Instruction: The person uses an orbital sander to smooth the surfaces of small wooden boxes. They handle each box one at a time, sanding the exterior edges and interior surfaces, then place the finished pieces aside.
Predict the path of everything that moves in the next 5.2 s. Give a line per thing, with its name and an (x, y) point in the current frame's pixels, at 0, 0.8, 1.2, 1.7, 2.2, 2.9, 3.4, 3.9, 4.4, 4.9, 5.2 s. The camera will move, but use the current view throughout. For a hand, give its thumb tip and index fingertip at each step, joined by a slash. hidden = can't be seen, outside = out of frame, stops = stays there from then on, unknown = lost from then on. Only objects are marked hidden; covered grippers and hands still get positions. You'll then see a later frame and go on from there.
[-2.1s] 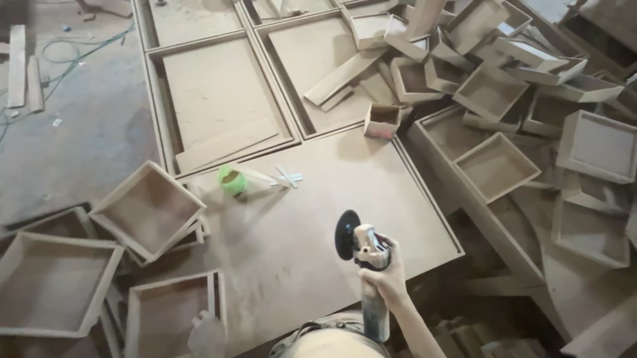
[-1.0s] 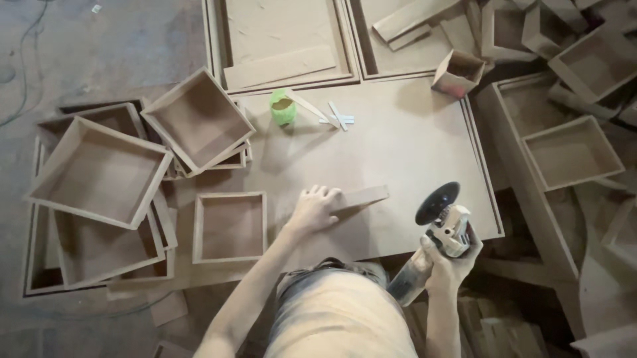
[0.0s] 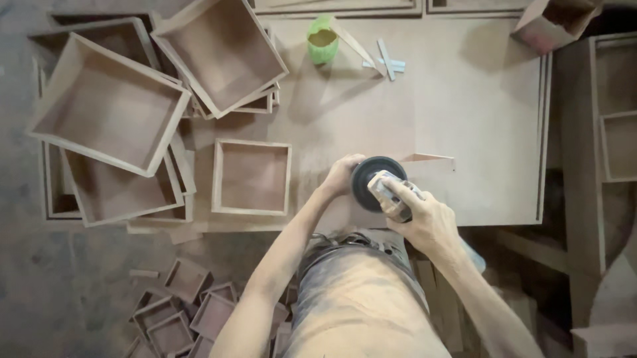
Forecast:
handheld sander with black disc: (400, 203) (402, 197) (462, 197) (426, 203) (457, 202) (420, 213) (536, 254) (487, 250) (375, 199) (433, 201) (377, 198)
small square wooden box: (403, 174) (403, 172) (399, 172) (404, 172) (391, 182) (396, 181) (404, 176) (393, 184) (387, 181) (377, 184) (381, 183)
left hand: (366, 176)/(367, 164) (363, 173)/(368, 163) (367, 180)/(359, 169) (364, 178)/(364, 164) (365, 184)/(364, 176) (365, 182)/(362, 175) (366, 187)/(364, 172) (366, 193)/(380, 160) (347, 184)/(348, 165) (342, 186)/(342, 167) (344, 184)/(347, 168)
right hand: (391, 221)/(389, 180) (394, 215)/(390, 175) (441, 206)/(467, 165) (416, 213)/(422, 177) (443, 209)/(464, 171) (408, 218)/(414, 191) (514, 244)/(569, 229) (468, 246)/(514, 224) (368, 217)/(373, 175) (415, 211)/(439, 171) (375, 214)/(375, 172)

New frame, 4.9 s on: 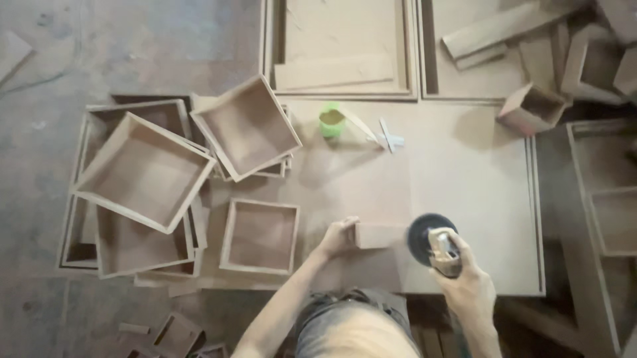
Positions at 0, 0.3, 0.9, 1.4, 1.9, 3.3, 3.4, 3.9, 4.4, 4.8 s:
handheld sander with black disc: (447, 259) (394, 253) (426, 263) (469, 263) (456, 264) (462, 294) (461, 295) (406, 264) (449, 264) (394, 250)
small square wooden box: (392, 237) (396, 236) (401, 243) (397, 239) (395, 235) (404, 234) (405, 236) (409, 240) stops
left hand: (358, 237)/(358, 219) (361, 235)/(364, 220) (365, 235)/(366, 223) (368, 234)/(367, 225) (369, 233)/(367, 219) (368, 240)/(368, 222) (370, 240)/(369, 222) (372, 240)/(374, 223) stops
right hand: (431, 268)/(452, 230) (391, 268)/(392, 228) (417, 274)/(431, 238) (453, 271)/(473, 238) (449, 273)/(465, 243) (444, 292)/(483, 265) (442, 294)/(480, 266) (395, 279)/(403, 238) (433, 272)/(455, 236) (389, 266)/(388, 225)

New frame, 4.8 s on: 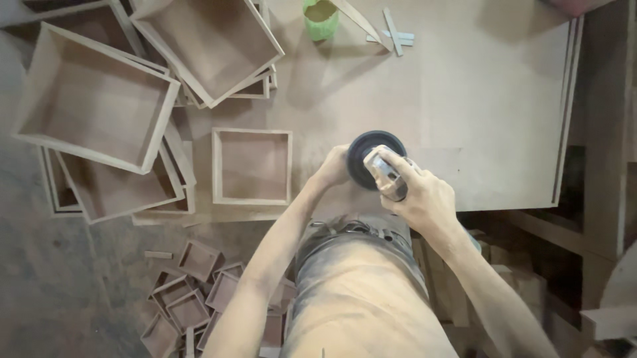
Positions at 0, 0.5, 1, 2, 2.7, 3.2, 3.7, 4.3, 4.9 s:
handheld sander with black disc: (391, 181) (472, 200) (479, 192) (421, 198) (502, 247) (412, 197) (383, 186) (497, 260) (476, 244)
small square wooden box: (408, 166) (408, 173) (393, 174) (393, 171) (376, 163) (370, 151) (383, 158) (361, 161) (359, 157)
left hand: (366, 165)/(371, 148) (365, 168)/(367, 153) (366, 169)/(358, 162) (364, 166)/(360, 157) (381, 167)/(389, 144) (339, 153)/(342, 141) (338, 155)/(341, 151) (358, 176)/(356, 164) (337, 167)/(330, 151)
right hand: (385, 199)/(385, 153) (449, 209)/(485, 174) (456, 201)/(490, 164) (406, 208)/(422, 173) (480, 238)/(534, 224) (397, 213)/(421, 167) (376, 204)/(378, 160) (480, 246)/(529, 234) (458, 237)/(500, 216)

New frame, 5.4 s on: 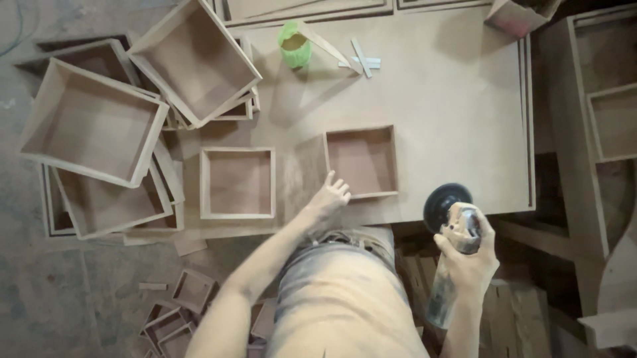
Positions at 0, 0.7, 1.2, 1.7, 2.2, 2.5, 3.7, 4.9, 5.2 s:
handheld sander with black disc: (456, 239) (342, 146) (374, 130) (405, 144) (417, 202) (425, 225) (352, 181) (382, 195) (420, 170)
small square wooden box: (360, 163) (370, 163) (357, 166) (356, 159) (355, 154) (360, 140) (364, 141) (364, 135) (361, 136)
left hand: (344, 200)/(344, 197) (337, 188)/(333, 193) (334, 190)/(329, 196) (332, 183)/(325, 191) (333, 180)/(326, 190) (341, 158)/(331, 163) (347, 105)/(347, 108) (340, 106)/(340, 109) (339, 107)/(338, 111)
right hand: (437, 234)/(477, 210) (336, 162)/(335, 129) (368, 139)/(373, 109) (395, 157)/(410, 123) (403, 211)/(426, 185) (410, 227)/(435, 206) (345, 196)/(349, 165) (377, 207)/(378, 182) (412, 178)/(423, 154)

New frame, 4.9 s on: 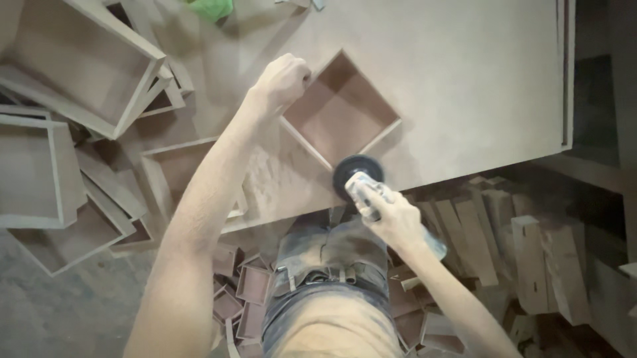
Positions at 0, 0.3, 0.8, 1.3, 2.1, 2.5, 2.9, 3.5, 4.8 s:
handheld sander with black disc: (369, 198) (416, 157) (383, 110) (369, 97) (376, 186) (475, 169) (472, 228) (443, 207) (392, 86)
small square wooden box: (340, 112) (336, 114) (336, 115) (334, 116) (338, 120) (343, 127) (344, 116) (350, 106) (345, 117)
left hand: (299, 82)/(301, 84) (299, 82)/(299, 87) (298, 89)/(297, 91) (298, 88)/(297, 91) (294, 94)/(293, 97) (306, 109)/(305, 95) (389, 135)/(386, 135) (340, 166)/(349, 173) (316, 148)/(310, 158)
right hand: (366, 212)/(361, 185) (407, 168)/(418, 135) (366, 127)/(389, 82) (355, 118)/(367, 69) (367, 198)/(374, 167) (452, 170)/(491, 143) (457, 219)/(504, 203) (423, 203)/(464, 175) (380, 106)/(393, 57)

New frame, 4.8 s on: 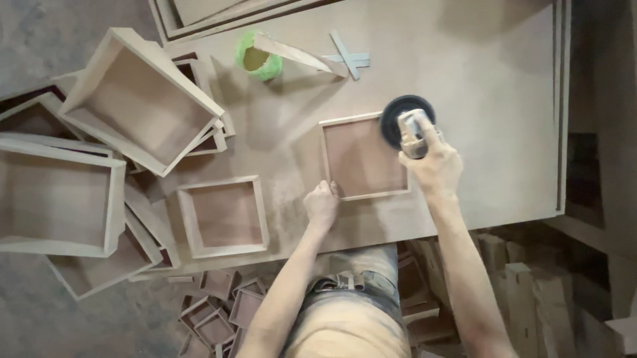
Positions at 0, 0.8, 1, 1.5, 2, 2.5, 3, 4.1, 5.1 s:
handheld sander with black disc: (415, 138) (438, 226) (414, 186) (414, 169) (427, 236) (429, 249) (343, 202) (457, 202) (539, 259)
small square wooden box: (364, 157) (376, 168) (375, 170) (372, 173) (371, 178) (378, 172) (377, 164) (373, 162) (360, 168)
left hand: (334, 182)/(327, 190) (339, 179)/(334, 172) (330, 153)/(336, 142) (324, 158)/(330, 149) (325, 158)/(329, 151) (354, 145)/(350, 139) (351, 139)/(348, 140) (345, 132)/(344, 134) (332, 182)/(329, 186)
right hand: (402, 154)/(418, 114) (420, 230)/(453, 208) (396, 197)/(422, 167) (397, 181)/(419, 150) (410, 243)/(439, 220) (414, 258)/(440, 234) (336, 216)/(337, 188) (443, 212)/(463, 181) (534, 250)/(571, 255)

